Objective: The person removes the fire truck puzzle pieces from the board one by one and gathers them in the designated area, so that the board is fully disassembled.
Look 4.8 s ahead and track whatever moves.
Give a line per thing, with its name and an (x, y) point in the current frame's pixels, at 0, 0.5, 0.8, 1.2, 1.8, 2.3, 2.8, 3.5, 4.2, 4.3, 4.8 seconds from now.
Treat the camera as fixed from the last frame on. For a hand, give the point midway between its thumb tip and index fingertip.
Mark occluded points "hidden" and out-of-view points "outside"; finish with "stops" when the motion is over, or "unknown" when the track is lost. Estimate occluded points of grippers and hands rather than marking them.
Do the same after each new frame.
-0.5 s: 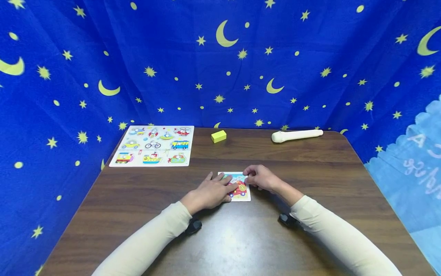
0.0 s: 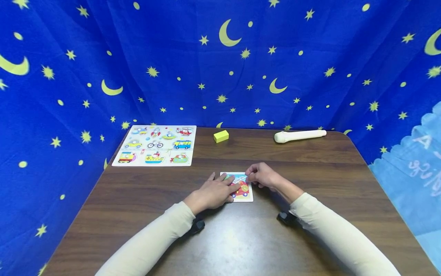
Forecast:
light blue sky corner puzzle piece: (244, 178) (243, 178) (244, 177) (245, 177) (263, 164) (294, 161) stops
right hand: (244, 179) (244, 179) (243, 179) (243, 180) (264, 166) (293, 163) (291, 160) (245, 188) stops

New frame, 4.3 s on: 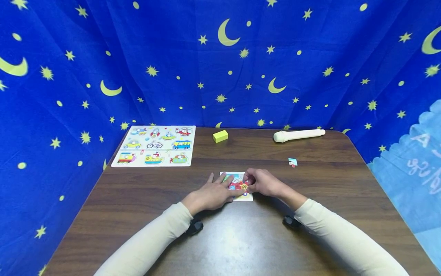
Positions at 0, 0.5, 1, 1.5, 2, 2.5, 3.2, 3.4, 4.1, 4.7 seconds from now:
red puzzle piece with yellow hose reel: (243, 186) (243, 186) (261, 174) (294, 171) stops
right hand: (245, 187) (244, 187) (262, 175) (294, 172) (295, 173) (269, 175) (246, 195) stops

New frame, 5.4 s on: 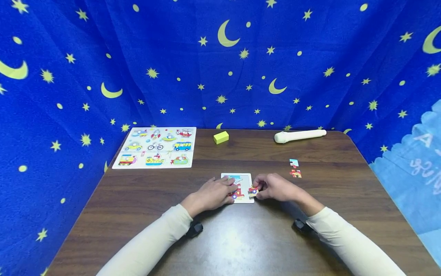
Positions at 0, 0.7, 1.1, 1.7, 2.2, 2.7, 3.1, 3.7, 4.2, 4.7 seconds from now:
corner puzzle piece with rear wheel: (253, 191) (300, 184) stops
blue and green puzzle piece with ladder: (237, 179) (237, 179) (237, 179) (237, 179) (236, 180) (237, 178) (236, 178) (275, 159) (283, 161) (283, 162)
right hand: (256, 193) (301, 185) (294, 176) (241, 182) (239, 183) (241, 183) (242, 181) (279, 163) (289, 163) (269, 157)

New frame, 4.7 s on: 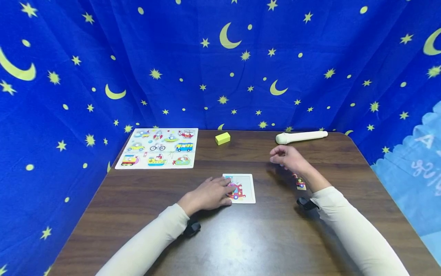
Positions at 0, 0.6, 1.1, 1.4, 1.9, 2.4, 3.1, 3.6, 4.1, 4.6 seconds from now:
red puzzle piece with truck window: (238, 188) (238, 188) (238, 188) (238, 189) (238, 189) (238, 189) (238, 188) (244, 183) (284, 171) (285, 172)
left hand: (233, 195) (231, 194) (229, 186) (230, 185) (230, 187) stops
right hand: (270, 158) (244, 176) (241, 182) (241, 185) (240, 190) (241, 188) (240, 189) (248, 183) (285, 173) (286, 171)

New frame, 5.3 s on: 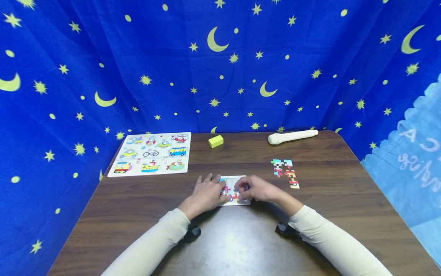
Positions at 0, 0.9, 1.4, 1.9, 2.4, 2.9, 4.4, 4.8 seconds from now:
red edge puzzle piece with front wheel: (234, 198) (233, 198) (233, 198) (233, 197) (232, 197) (247, 188) (280, 183) (280, 183)
left hand: (226, 191) (225, 196) (225, 196) (224, 195) (221, 198) (221, 199) (222, 204) (223, 205)
right hand: (235, 194) (237, 197) (237, 198) (237, 198) (237, 197) (252, 187) (227, 187) (228, 189)

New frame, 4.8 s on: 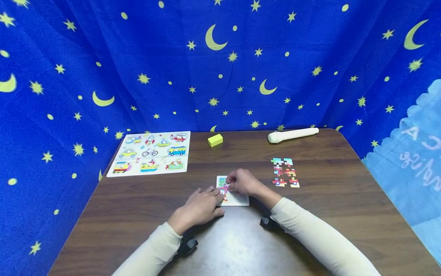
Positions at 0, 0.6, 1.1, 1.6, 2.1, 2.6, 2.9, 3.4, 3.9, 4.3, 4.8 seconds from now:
corner puzzle piece with green tree: (223, 182) (222, 181) (222, 182) (222, 182) (222, 181) (222, 181) (222, 181) (226, 179) (264, 161) stops
right hand: (227, 188) (225, 188) (225, 188) (224, 185) (226, 187) (226, 187) (226, 185) (231, 182) (266, 165) (266, 163) (237, 177)

